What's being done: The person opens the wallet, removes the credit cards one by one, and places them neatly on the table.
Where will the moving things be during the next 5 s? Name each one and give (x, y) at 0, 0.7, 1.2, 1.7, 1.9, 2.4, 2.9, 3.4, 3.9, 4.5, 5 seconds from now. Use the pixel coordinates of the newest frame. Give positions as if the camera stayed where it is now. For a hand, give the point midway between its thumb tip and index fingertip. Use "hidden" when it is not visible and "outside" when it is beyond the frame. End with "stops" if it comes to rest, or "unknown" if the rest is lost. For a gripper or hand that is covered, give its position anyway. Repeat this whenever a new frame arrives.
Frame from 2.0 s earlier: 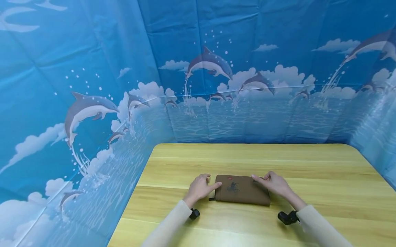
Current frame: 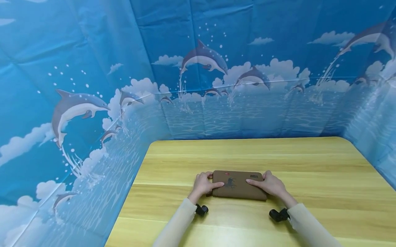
left hand: (225, 178) (224, 177) (223, 176) (222, 174) (222, 174) (223, 176) (222, 175) (222, 175) (223, 176) (220, 185) (217, 192)

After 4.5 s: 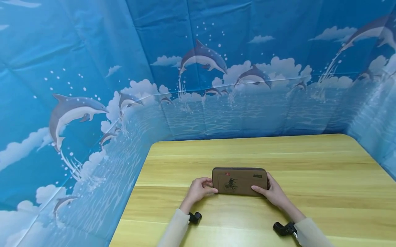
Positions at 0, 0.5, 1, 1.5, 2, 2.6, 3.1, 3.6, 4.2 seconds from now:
left hand: (222, 186) (219, 193) (218, 194) (217, 194) (217, 194) (217, 195) (216, 194) (215, 192) (214, 191)

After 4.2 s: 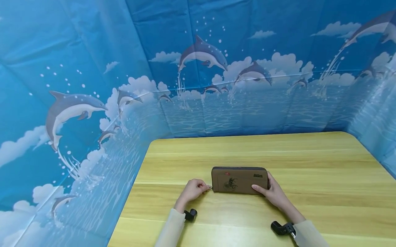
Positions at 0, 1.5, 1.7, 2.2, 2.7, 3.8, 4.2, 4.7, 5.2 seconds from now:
left hand: (214, 189) (213, 187) (212, 186) (212, 184) (212, 182) (211, 174) (211, 172) (214, 170) (218, 169)

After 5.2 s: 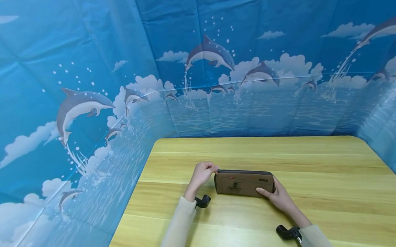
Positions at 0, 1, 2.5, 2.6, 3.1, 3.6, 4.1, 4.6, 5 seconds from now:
left hand: (223, 170) (227, 170) (244, 176) (245, 176) (250, 176) (258, 176) (267, 177) (269, 178) (263, 176)

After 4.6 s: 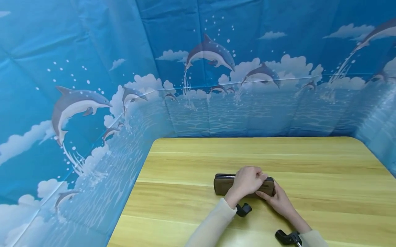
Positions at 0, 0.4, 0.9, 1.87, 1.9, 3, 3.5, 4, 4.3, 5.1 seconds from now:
left hand: (269, 179) (263, 176) (258, 176) (240, 167) (238, 168) (234, 188) stops
right hand: (265, 186) (265, 186) (265, 186) (265, 186) (265, 186) (265, 186) (265, 187) (266, 181) (261, 178) (260, 179)

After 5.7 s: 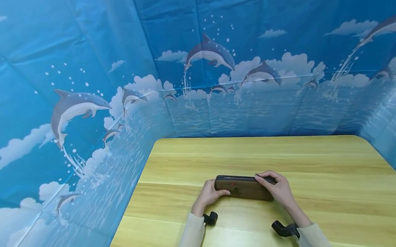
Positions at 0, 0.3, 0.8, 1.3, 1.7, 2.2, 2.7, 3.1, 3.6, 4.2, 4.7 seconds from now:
right hand: (263, 177) (266, 175) (270, 174) (274, 174) (276, 176) (277, 177) (280, 178) (283, 179) (284, 181) (289, 186) (288, 186)

